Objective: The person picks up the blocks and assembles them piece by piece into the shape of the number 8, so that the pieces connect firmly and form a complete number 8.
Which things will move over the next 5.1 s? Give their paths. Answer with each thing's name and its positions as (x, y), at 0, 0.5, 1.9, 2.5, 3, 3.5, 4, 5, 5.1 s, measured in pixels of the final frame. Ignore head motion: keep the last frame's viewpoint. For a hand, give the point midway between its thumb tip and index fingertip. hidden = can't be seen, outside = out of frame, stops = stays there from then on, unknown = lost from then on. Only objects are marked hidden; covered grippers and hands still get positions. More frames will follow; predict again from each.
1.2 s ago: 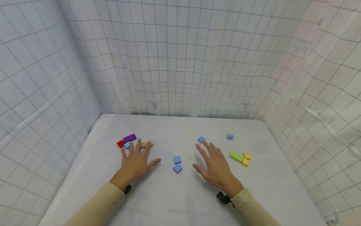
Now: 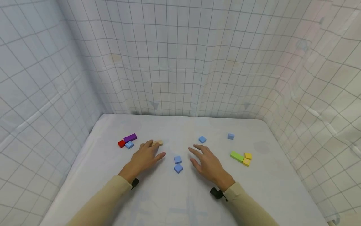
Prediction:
long natural wood block: (156, 143) (165, 144) (188, 151) (188, 152) (189, 152) (188, 152) (190, 154) stops
light blue square block: (178, 159) (178, 159) (178, 159) (178, 159) (178, 159) (177, 159) (176, 156) (178, 152) (179, 152)
left hand: (156, 149) (164, 149) (184, 157) (183, 157) (175, 157) (173, 159) (172, 157) (175, 152) (175, 151)

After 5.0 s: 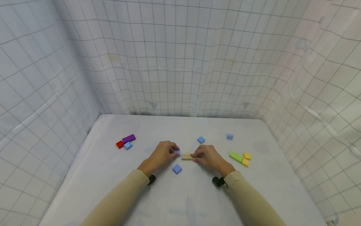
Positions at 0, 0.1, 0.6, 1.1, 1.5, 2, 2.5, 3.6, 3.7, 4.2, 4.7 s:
left hand: (174, 152) (174, 152) (175, 152) (175, 152) (175, 152) (173, 151) (173, 162) (173, 169) (173, 169) (173, 168) (174, 165)

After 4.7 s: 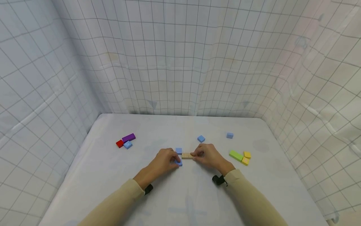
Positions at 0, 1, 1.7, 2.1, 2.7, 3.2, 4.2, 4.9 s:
light blue square block: (230, 135) (230, 135) (230, 135) (230, 135) (230, 135) (230, 135) (224, 141) (216, 147)
right hand: (186, 157) (186, 157) (187, 157) (187, 154) (201, 140) (218, 134) (216, 143) (209, 148)

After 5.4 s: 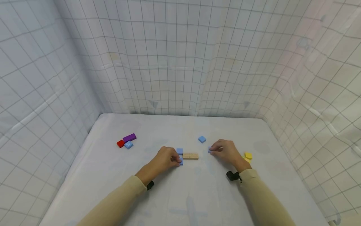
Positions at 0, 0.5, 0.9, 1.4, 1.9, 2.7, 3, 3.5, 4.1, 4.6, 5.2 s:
light blue square block: (211, 151) (206, 151) (202, 151) stops
right hand: (205, 152) (200, 153) (197, 153) (194, 154) (194, 154) (194, 153) (194, 153) (194, 152) (197, 144) (196, 139) (195, 140)

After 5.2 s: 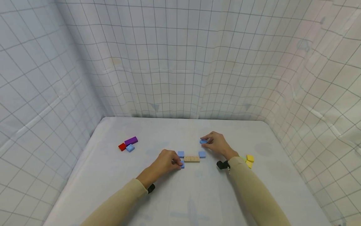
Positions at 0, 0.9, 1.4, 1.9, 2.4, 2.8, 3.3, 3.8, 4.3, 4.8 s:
light blue square block: (204, 141) (205, 142) (209, 144) (212, 148) (214, 152) (215, 155) (214, 158) (212, 160) (210, 162) (207, 163)
right hand: (196, 142) (198, 143) (201, 145) (204, 149) (206, 153) (207, 157) (207, 160) (205, 162) (204, 163) (201, 164)

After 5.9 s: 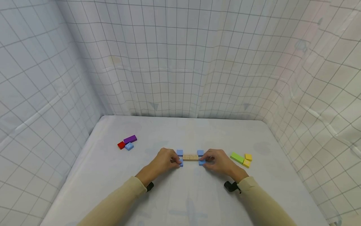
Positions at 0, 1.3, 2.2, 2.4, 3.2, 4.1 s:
right hand: (196, 163) (196, 163) (201, 161) (205, 160) (223, 160) (240, 163)

